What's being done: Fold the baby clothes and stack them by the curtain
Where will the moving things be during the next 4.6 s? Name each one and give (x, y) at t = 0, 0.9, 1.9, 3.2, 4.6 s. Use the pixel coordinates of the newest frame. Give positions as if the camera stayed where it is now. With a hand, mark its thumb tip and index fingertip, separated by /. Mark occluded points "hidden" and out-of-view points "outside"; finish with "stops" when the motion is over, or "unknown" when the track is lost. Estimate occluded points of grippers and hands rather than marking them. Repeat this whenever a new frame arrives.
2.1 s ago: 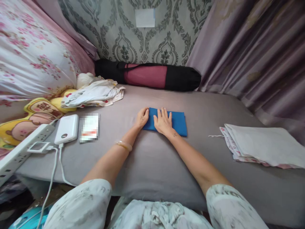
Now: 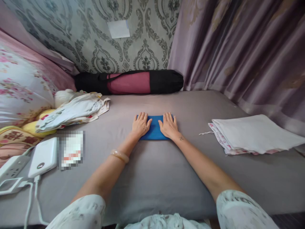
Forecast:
blue folded cloth: (155, 128) (155, 129) (156, 114) (157, 123) (156, 123)
left hand: (151, 120)/(148, 116) (143, 121)/(142, 118) (135, 116)/(144, 113) (157, 121)/(154, 115) (150, 122)/(145, 116)
right hand: (159, 121)/(163, 115) (165, 120)/(165, 119) (175, 115)/(167, 115) (159, 122)/(157, 116) (164, 121)/(169, 114)

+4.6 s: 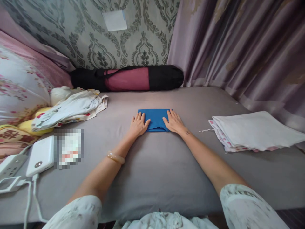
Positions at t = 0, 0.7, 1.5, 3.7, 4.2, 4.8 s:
blue folded cloth: (156, 120) (157, 120) (158, 121) outside outside hidden
left hand: (150, 120)/(144, 113) (153, 123)/(149, 116) (142, 118)/(138, 121) (244, 134)/(241, 136) (225, 129)/(216, 120) (130, 121)/(132, 120)
right hand: (164, 118)/(168, 111) (159, 124)/(159, 117) (169, 116)/(172, 120) (271, 123)/(274, 123) (242, 119)/(243, 116) unknown

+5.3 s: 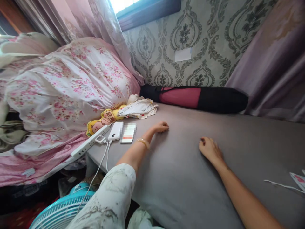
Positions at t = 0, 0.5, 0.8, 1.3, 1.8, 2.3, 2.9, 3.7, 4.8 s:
white long-sleeved baby shirt: (138, 109) (141, 108) (139, 109) (142, 107) (153, 103) (182, 115) (190, 121) (200, 144) (197, 137)
left hand: (167, 129)/(168, 129) (136, 113)/(136, 110) (130, 115)/(128, 112) (136, 106)/(134, 106) (157, 87)/(157, 85) (197, 98)/(199, 89) (194, 98)/(194, 95) (189, 120)/(186, 124) (177, 117)/(175, 118)
right hand: (203, 142)/(201, 140) (198, 142)/(197, 140) (198, 142)/(197, 140) (198, 142)/(197, 141) (198, 142)/(196, 141) (200, 134)/(199, 132) (219, 131)/(221, 126) (227, 133)/(223, 134) (233, 131)/(228, 132)

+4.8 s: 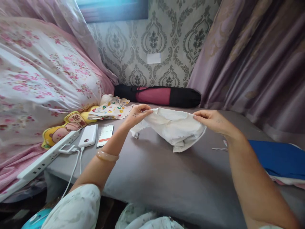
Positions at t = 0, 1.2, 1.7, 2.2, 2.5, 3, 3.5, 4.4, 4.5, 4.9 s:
white long-sleeved baby shirt: (171, 127) (176, 108) (176, 107) (172, 135) (168, 146) (167, 143) (166, 137) (166, 136) stops
right hand: (193, 116)/(190, 118) (204, 83)/(202, 86) (205, 85)/(202, 89) (201, 97)/(200, 102) (186, 121)/(185, 124) (181, 122)/(181, 123) (181, 117)/(180, 119) (177, 116)/(177, 116) (176, 116)/(176, 116) (192, 119)/(191, 120)

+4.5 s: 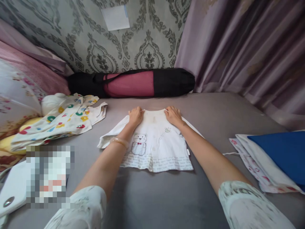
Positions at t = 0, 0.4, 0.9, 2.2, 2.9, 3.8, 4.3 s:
white long-sleeved baby shirt: (155, 140) (153, 139) (152, 138) (153, 137) (154, 138) (156, 138) (163, 137)
left hand: (143, 111)/(142, 111) (147, 112)/(144, 109) (177, 119)/(178, 117) (180, 122)/(179, 116) (178, 120)/(178, 116) (184, 124)/(178, 115) (162, 119)/(160, 110)
right hand: (165, 111)/(165, 111) (186, 113)/(184, 115) (204, 141)/(205, 141) (213, 127)/(216, 125) (219, 126)/(214, 122) (197, 123)/(202, 120) (179, 117)/(182, 110)

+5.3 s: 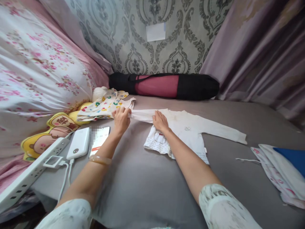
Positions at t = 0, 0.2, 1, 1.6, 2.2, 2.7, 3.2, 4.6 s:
left hand: (128, 118)/(132, 114) (123, 122)/(127, 119) (126, 120)/(125, 120) (130, 118)/(126, 119) (126, 115)/(123, 112) (126, 115)/(123, 113) (126, 115)/(124, 114) (171, 143)/(162, 148)
right hand: (154, 116)/(155, 112) (150, 119)/(153, 113) (150, 119)/(153, 113) (150, 119)/(153, 113) (150, 118)/(153, 113) (153, 113)/(156, 110) (161, 112)/(163, 107) (182, 142)/(181, 139)

